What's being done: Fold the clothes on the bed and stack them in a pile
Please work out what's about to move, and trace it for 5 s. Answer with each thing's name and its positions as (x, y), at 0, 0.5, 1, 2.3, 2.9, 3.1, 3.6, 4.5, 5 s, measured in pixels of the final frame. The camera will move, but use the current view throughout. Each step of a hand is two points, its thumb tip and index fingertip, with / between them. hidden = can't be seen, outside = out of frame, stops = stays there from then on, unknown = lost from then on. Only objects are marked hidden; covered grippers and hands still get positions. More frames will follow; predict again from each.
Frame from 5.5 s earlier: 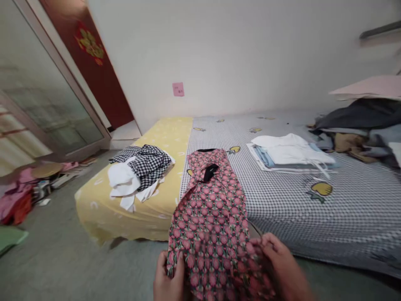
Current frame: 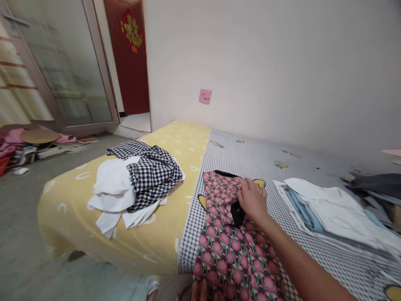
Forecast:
pink floral shirt with black collar: (233, 238) (232, 232) (234, 250) (236, 294) (241, 241) (244, 241) (246, 246) outside outside
right hand: (237, 190)/(236, 180) (200, 192)/(204, 183) (190, 248)/(193, 223) outside (276, 244)/(257, 235) (293, 247)/(266, 240) outside/(275, 281) outside outside/(267, 296)

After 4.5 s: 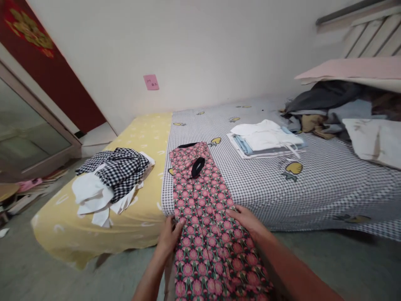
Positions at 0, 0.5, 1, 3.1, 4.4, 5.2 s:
pink floral shirt with black collar: (206, 219) (207, 221) (210, 224) (200, 215) (202, 205) (202, 203)
left hand: (185, 220)/(180, 216) (187, 223)/(186, 222) (191, 259)/(187, 247) (182, 261)/(190, 258) (181, 219)/(186, 215) (153, 235)/(154, 225)
right hand: (226, 209)/(224, 209) (228, 207)/(224, 207) (237, 240)/(233, 231) (238, 240)/(241, 247) (235, 207)/(235, 197) (237, 199)/(228, 187)

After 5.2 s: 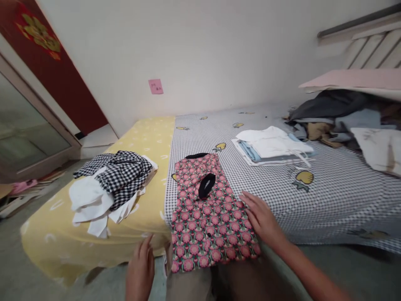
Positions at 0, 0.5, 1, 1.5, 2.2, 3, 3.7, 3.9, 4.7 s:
pink floral shirt with black collar: (208, 213) (205, 216) (202, 198) (201, 168) (199, 171) (200, 171) (202, 174) (200, 173) (197, 170)
left hand: (152, 249)/(154, 237) (169, 226)/(188, 223) (180, 206)/(187, 205) (180, 162)/(186, 169) (178, 163)/(188, 173) (177, 167)/(180, 163) (191, 170)/(187, 163) (191, 170)/(187, 164) (201, 179)/(209, 170)
right hand: (245, 211)/(236, 197) (241, 217)/(224, 219) (230, 206)/(225, 205) (215, 159)/(214, 160) (192, 165)/(191, 159) (192, 168)/(191, 161) (215, 171)/(216, 163) (231, 184)/(230, 174) (231, 181)/(231, 172)

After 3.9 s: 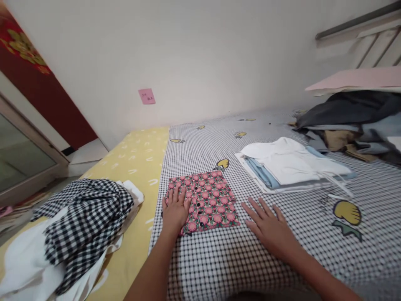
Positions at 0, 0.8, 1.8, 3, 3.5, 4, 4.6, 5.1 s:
pink floral shirt with black collar: (202, 201) (198, 198) (244, 227) (229, 243) (232, 243) (227, 242) (230, 241) (230, 245)
left hand: (189, 199)/(184, 189) (202, 216)/(212, 201) (239, 274)/(226, 237) (204, 279)/(200, 284) (170, 254)/(175, 246) (194, 244)/(192, 252) (189, 241)/(191, 245) (195, 226)/(187, 224)
right hand: (244, 219)/(240, 203) (245, 217)/(242, 202) (221, 221)/(216, 201) (258, 231)/(262, 208) (285, 233)/(285, 226) (283, 231)/(280, 226) (254, 215)/(250, 200) (256, 215)/(253, 217)

